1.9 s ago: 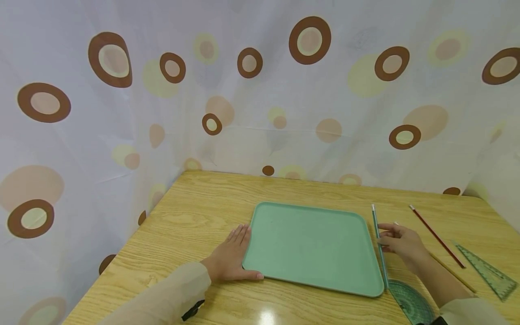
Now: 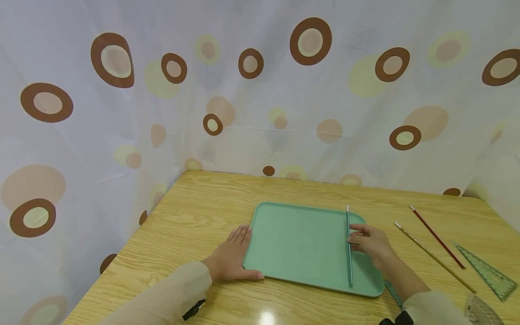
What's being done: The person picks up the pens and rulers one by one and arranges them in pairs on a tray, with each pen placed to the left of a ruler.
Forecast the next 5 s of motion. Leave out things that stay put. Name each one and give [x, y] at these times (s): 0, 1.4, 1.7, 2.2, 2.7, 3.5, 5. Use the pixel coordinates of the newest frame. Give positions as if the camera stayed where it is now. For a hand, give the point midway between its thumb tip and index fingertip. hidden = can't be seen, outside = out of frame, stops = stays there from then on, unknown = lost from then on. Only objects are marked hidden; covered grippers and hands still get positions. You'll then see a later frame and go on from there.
blue pencil: [349, 246] [324, 244] [318, 243] [308, 243] [299, 241] [283, 240] [263, 237]
right hand: [351, 230] [328, 228] [323, 228] [314, 229] [305, 227] [291, 226] [271, 224]

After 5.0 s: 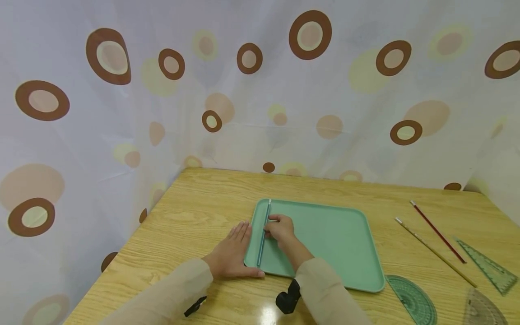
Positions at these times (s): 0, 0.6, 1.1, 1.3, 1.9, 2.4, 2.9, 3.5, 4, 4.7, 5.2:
right hand: [272, 221] [270, 221] [270, 221] [270, 221] [271, 221] [272, 220] [275, 219] [284, 224] [293, 229] [306, 231] [317, 235]

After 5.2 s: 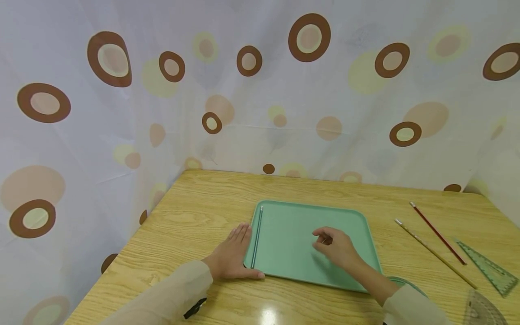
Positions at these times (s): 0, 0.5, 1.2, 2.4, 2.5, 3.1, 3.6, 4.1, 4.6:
teal protractor: [409, 286] [409, 286] [409, 286] [409, 286] [409, 286] [409, 286] [409, 286] [402, 297] [403, 299]
right hand: [317, 237] [329, 239] [348, 246] [381, 257] [384, 258] [398, 268] [402, 279] [402, 281] [402, 283]

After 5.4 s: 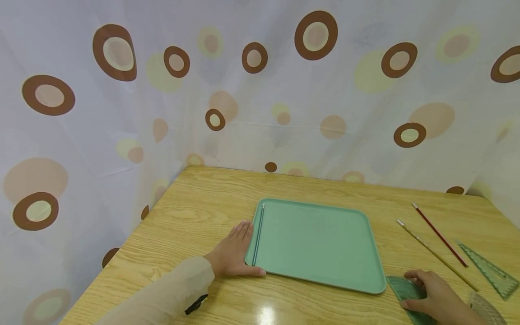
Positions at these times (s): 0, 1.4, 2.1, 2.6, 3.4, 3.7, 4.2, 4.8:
teal protractor: [411, 299] [412, 295] [410, 281] [407, 269] [393, 254] [385, 251] [373, 246] [357, 243]
right hand: [400, 283] [406, 270] [404, 259] [400, 249] [392, 239] [385, 236] [375, 232] [363, 231]

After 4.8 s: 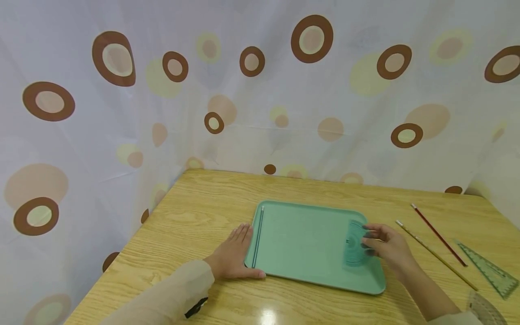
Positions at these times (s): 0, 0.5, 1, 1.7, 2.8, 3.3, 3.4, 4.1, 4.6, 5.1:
teal protractor: [356, 244] [344, 242] [334, 242] [322, 241] [300, 240] [291, 240] [289, 240] [277, 241] stops
right hand: [362, 232] [350, 230] [341, 230] [330, 229] [311, 228] [302, 228] [300, 229] [289, 229] stops

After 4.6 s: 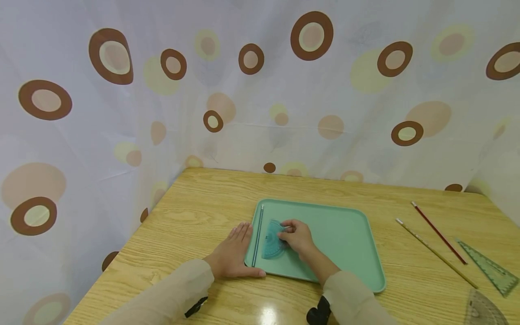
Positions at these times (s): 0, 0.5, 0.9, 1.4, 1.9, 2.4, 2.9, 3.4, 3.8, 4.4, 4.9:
right hand: [285, 228] [286, 228] [285, 228] [285, 229] [284, 227] [288, 225] [292, 223] [300, 222] [307, 222] [317, 222] [325, 222]

